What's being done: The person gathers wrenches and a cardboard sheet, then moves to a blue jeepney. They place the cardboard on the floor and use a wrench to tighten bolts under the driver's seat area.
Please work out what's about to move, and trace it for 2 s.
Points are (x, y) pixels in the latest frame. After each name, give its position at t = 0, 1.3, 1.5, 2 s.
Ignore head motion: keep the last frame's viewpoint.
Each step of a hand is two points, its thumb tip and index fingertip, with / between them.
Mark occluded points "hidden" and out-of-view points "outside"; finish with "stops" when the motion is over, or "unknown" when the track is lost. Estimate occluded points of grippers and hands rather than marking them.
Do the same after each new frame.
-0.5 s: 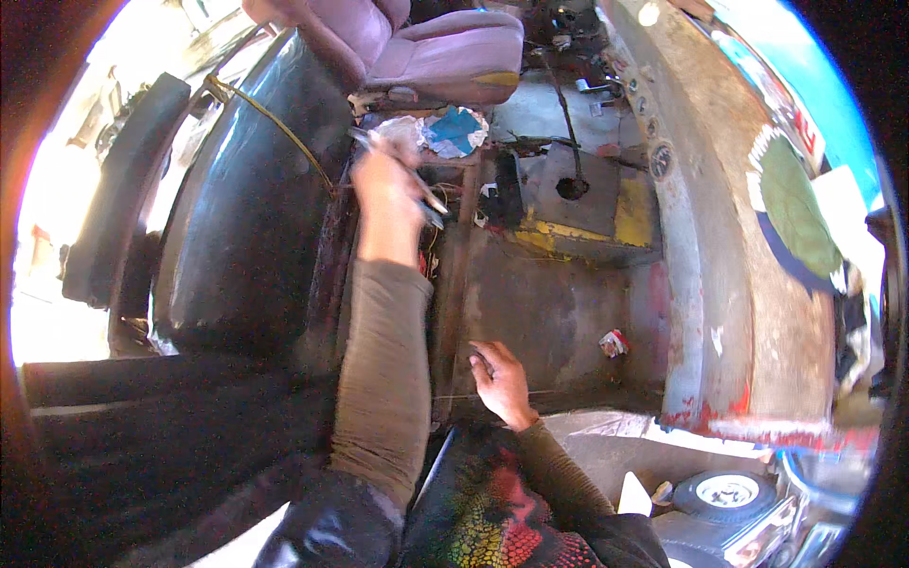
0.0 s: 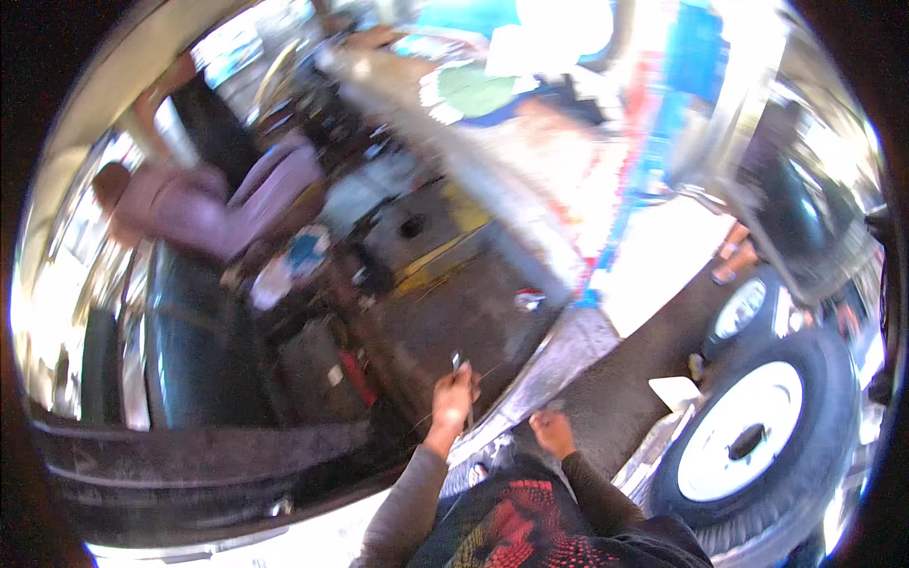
bunch of metal wrenches: (462, 388) (630, 336) (657, 315) (744, 252)
left hand: (465, 362)/(477, 380) (638, 338)/(636, 349) (669, 319)/(660, 315) (754, 257)/(751, 264)
right hand: (528, 422)/(534, 422) (645, 350)/(642, 352) (667, 342)/(664, 344) (717, 315)/(712, 318)

